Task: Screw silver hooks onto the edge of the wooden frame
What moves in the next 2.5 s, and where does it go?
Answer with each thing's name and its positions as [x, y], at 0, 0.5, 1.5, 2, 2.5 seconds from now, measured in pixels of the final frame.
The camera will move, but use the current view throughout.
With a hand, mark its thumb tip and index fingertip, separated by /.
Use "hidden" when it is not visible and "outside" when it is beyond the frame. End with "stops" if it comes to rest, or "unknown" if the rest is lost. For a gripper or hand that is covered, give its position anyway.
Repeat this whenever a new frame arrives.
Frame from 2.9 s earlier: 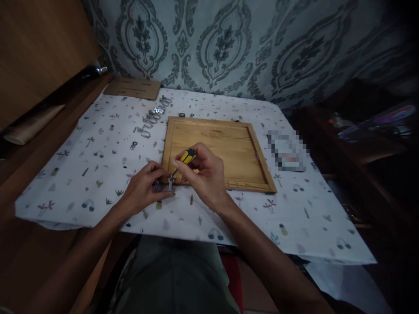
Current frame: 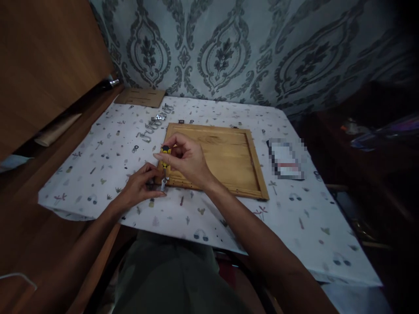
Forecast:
left hand: [166, 192]/[163, 179] [166, 191]/[164, 178] [166, 191]/[164, 177] [159, 156]/[159, 146] [159, 152]/[160, 149]
right hand: [150, 155]/[165, 151] [149, 160]/[162, 154] [154, 160]/[164, 158] [154, 158]/[167, 165] [171, 179]/[167, 176]

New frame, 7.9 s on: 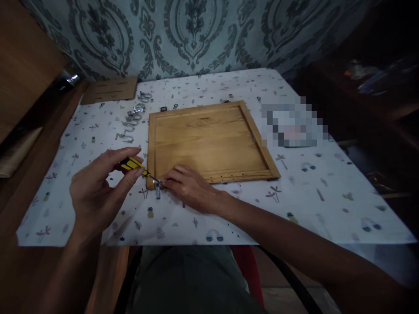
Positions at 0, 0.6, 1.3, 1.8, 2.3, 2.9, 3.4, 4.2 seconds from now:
left hand: [141, 167]/[141, 150] [140, 171]/[141, 153] [140, 171]/[140, 151] [138, 165]/[137, 144] [136, 164]/[136, 145] [135, 164]/[124, 144] unknown

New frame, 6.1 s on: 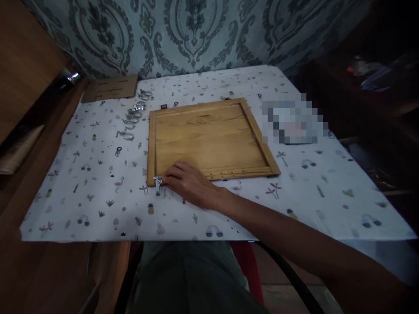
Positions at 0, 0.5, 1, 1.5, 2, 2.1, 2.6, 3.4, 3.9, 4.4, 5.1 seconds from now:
yellow and black screwdriver: hidden hidden hidden hidden [142, 185] [142, 184] [141, 186] [125, 173] [125, 171] [131, 170] [137, 167]

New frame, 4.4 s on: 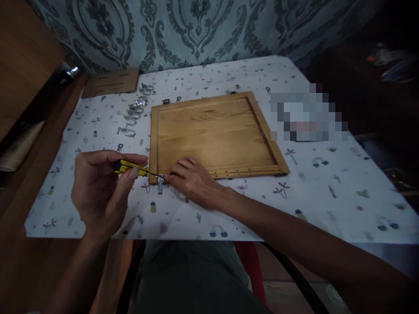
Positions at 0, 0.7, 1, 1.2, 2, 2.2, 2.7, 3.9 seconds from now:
yellow and black screwdriver: [133, 168] [139, 166] [139, 160] [138, 158] [144, 160] [144, 158] [142, 161] [138, 168]
left hand: [137, 167]/[123, 160] [144, 166]/[137, 156] [143, 158]/[144, 148] [142, 153]/[145, 145] [152, 161]/[148, 139] [147, 160]/[144, 140] [145, 160]/[146, 146] [143, 167]/[138, 153]

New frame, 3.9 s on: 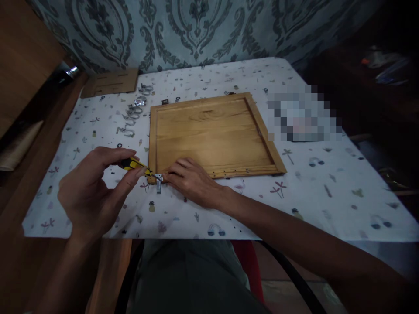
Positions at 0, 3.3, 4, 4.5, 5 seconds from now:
right hand: [167, 181]/[164, 178] [166, 185]/[164, 180] [160, 186]/[166, 187] [159, 188]/[163, 187] [165, 182]/[163, 180]

